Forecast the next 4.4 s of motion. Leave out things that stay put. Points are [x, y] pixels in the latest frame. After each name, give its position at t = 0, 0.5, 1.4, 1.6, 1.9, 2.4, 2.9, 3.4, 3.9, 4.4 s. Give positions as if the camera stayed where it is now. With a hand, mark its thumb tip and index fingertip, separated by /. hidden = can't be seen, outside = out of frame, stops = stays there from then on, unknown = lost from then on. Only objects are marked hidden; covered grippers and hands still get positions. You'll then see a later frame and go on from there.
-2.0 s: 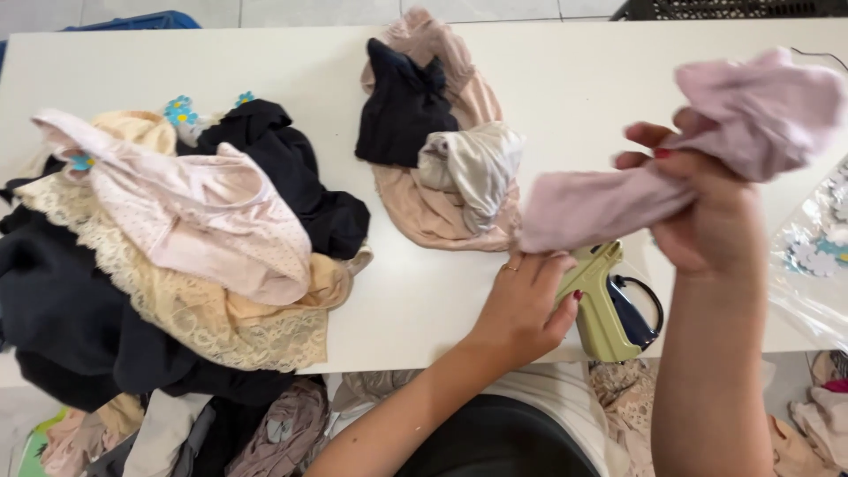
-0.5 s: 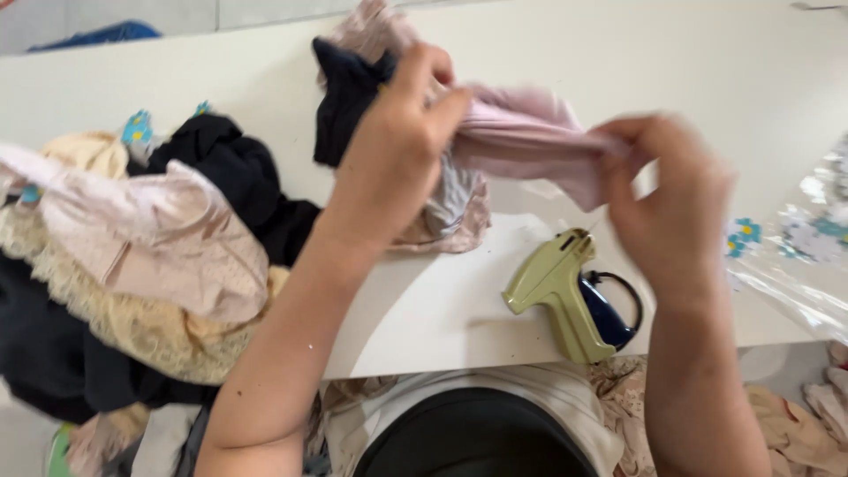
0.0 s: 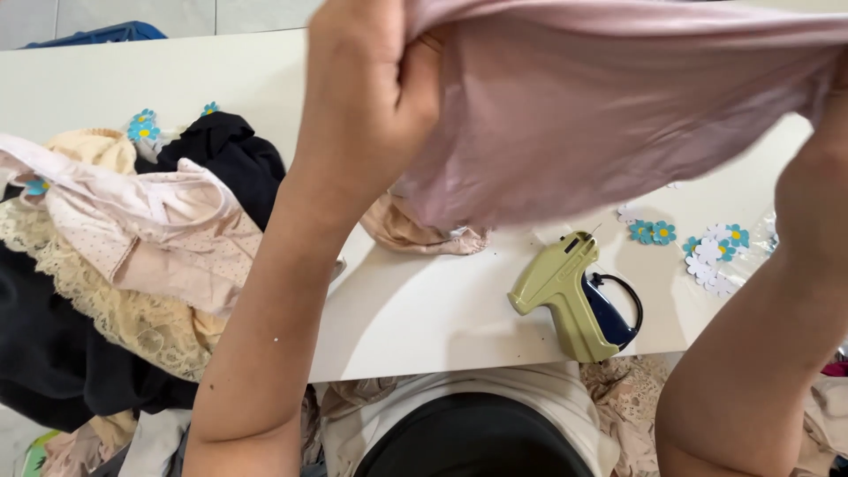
pink underwear: [596, 99] [568, 86] [468, 154] [468, 154] [468, 154] [468, 154] [466, 146] [474, 149] [467, 153] [456, 152]
green tagging gun: [567, 289] [567, 289] [567, 289] [567, 289] [567, 289] [567, 289] [567, 289] [567, 289] [564, 282] [613, 305]
pile of black, cream and pink underwear: [132, 265] [132, 265] [168, 305] [165, 350] [143, 429] hidden hidden hidden hidden hidden

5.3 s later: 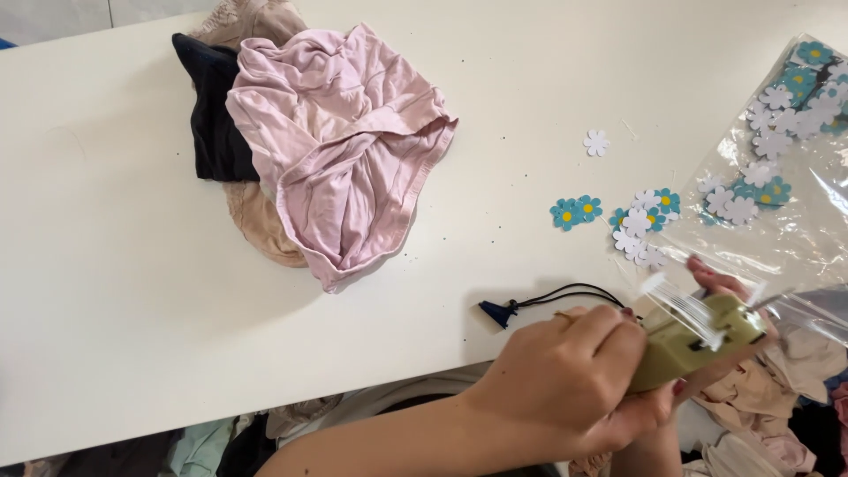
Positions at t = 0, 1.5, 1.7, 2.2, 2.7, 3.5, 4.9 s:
pink underwear: [342, 146] [342, 146] [342, 146] [342, 146] [342, 146] [342, 146] [324, 159]
green tagging gun: [689, 342] [556, 297] [552, 295] [535, 282] [531, 275] [539, 273] [561, 288]
blue paper flower tag: hidden [514, 188] [507, 180] [501, 175] [504, 180] [534, 206] hidden
left hand: [671, 403]/[626, 348] [512, 181]/[504, 155] [495, 179]/[505, 154] [497, 171]/[498, 168] [500, 181]/[499, 173] [511, 205]/[524, 203] [408, 135]/[408, 145]
right hand: [709, 308]/[742, 287] [564, 284]/[574, 250] [559, 287]/[573, 250] [548, 299]/[560, 248] [553, 298]/[556, 249] [553, 281]/[581, 243] [544, 255]/[586, 262]

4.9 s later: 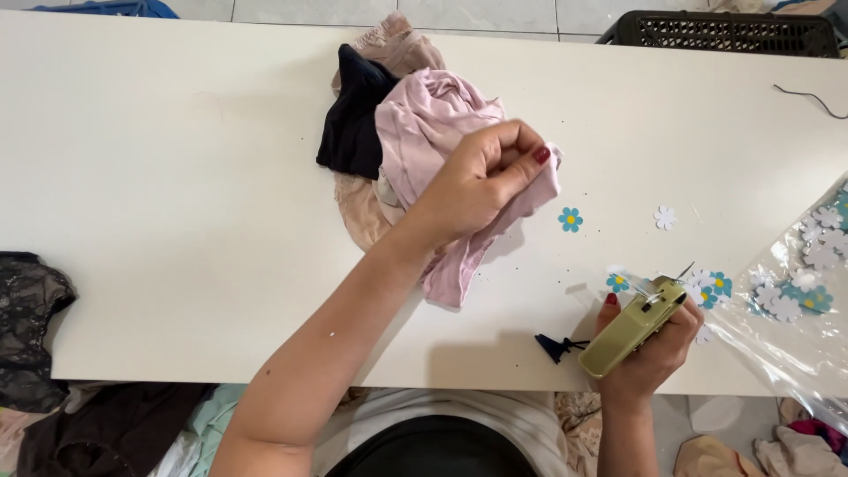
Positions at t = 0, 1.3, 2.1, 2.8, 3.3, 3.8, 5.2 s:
pink underwear: [457, 166] [461, 169] [455, 176] [456, 200] [451, 202] [451, 199] [455, 193]
green tagging gun: [633, 326] [541, 299] [568, 296] [573, 301] [570, 305] [568, 303] [553, 293]
left hand: [545, 162]/[543, 170] [514, 202]/[533, 174] [390, 145]/[418, 129] [518, 114]/[511, 121] [504, 127]/[554, 72] [452, 129]/[435, 130] [539, 202]/[559, 166]
right hand: [613, 297]/[653, 310] [546, 274]/[553, 265] [575, 265]/[582, 262] [581, 274]/[589, 266] [581, 278]/[584, 268] [580, 276]/[583, 268] [567, 268]/[568, 263]

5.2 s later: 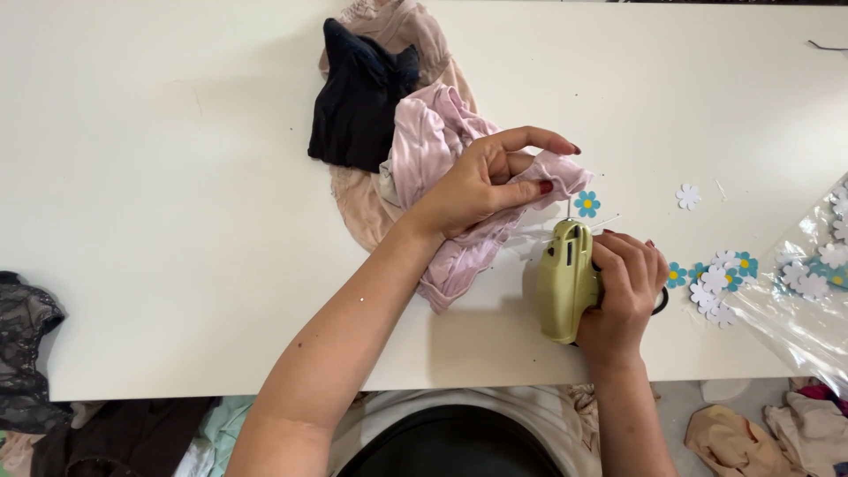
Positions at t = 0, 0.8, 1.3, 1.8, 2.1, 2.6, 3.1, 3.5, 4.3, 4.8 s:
left hand: [550, 187]/[573, 146] [559, 205]/[586, 161] [574, 198]/[582, 177] [569, 185]/[568, 174] [574, 194]/[577, 185] [567, 197]/[579, 188] [567, 198]/[583, 191] [575, 198]/[586, 195] [575, 205]/[583, 210] [579, 213]/[586, 218]
right hand: [580, 254]/[582, 248] [588, 254]/[587, 248] [588, 251]/[590, 245] [588, 252]/[586, 245] [588, 251]/[583, 245] [592, 251]/[584, 243] [595, 250]/[587, 244] [597, 248]/[590, 243] [607, 252]/[592, 246] [604, 253]/[599, 240]

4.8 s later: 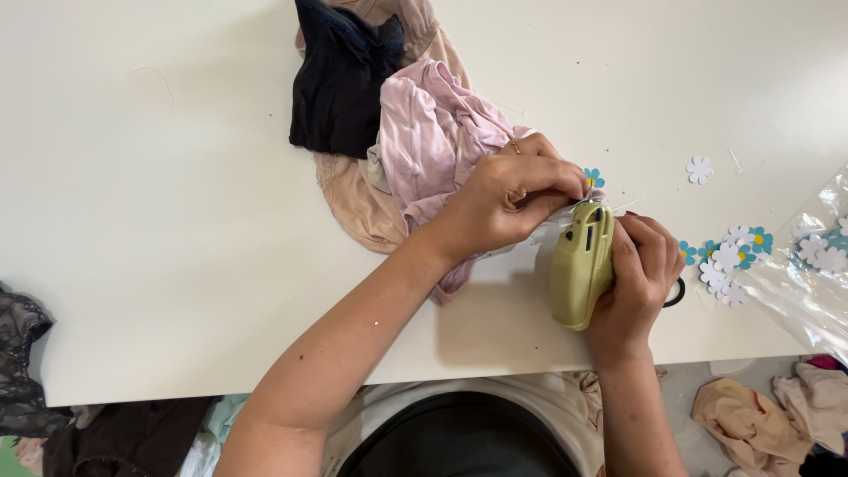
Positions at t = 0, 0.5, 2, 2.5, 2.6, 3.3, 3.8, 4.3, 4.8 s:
pink underwear: [433, 154] [440, 151] [440, 159] [446, 159] [445, 159] [444, 158] [459, 190] [233, 354] outside
green tagging gun: [582, 265] [589, 266] [586, 261] [603, 260] [605, 261] [632, 304] [658, 314] [646, 302] [627, 302]
blue paper flower tag: hidden [594, 197] [562, 164] [567, 198] [566, 198] [556, 168] [539, 118] [214, 289] [15, 394]
left hand: [578, 195]/[585, 201] [579, 194]/[585, 197] [551, 158]/[559, 132] [570, 190]/[576, 169] [568, 185]/[577, 169] [550, 154]/[540, 142] [515, 123]/[510, 76] unknown
right hand: [606, 236]/[600, 222] [612, 229]/[608, 238] [619, 217]/[601, 218] [628, 227]/[615, 222] [621, 226]/[616, 223] [630, 254]/[631, 253] [629, 264]/[663, 255] [627, 258]/[644, 253] [611, 266]/[626, 258]

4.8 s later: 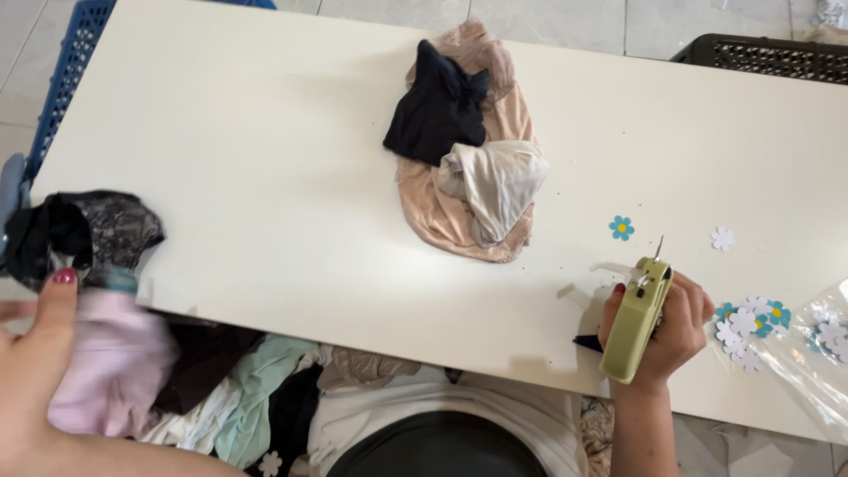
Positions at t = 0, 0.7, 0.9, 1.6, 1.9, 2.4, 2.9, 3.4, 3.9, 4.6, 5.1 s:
pink underwear: [113, 364] [140, 361] stops
green tagging gun: [636, 319] [634, 315] [635, 315] [658, 316] [660, 316] [663, 317] [658, 316] [660, 315] [662, 317] [679, 321] [675, 320]
cream and lilac satin underwear: [493, 186] [493, 186] [493, 174] [574, 201] [553, 217] [562, 198] [507, 226] [510, 226] [491, 221] [497, 236] [498, 237]
left hand: [67, 273]/[43, 316] [499, 259]/[487, 221] [493, 229]/[493, 215] [530, 122]/[550, 131] [532, 196]/[518, 160] [557, 252]/[577, 251] [427, 188]/[398, 178] [426, 201]/[376, 166] [404, 210]/[398, 188] [519, 353]/[515, 328] [505, 316]/[488, 310]
right hand: [625, 283]/[640, 282] [625, 278]/[640, 277] [626, 278]/[640, 278] [639, 280]/[658, 272] [641, 279]/[657, 273] [641, 279]/[660, 271] [641, 280]/[656, 272] [640, 278]/[655, 271] [642, 279]/[660, 268] [654, 281]/[672, 270] [651, 281]/[668, 273]

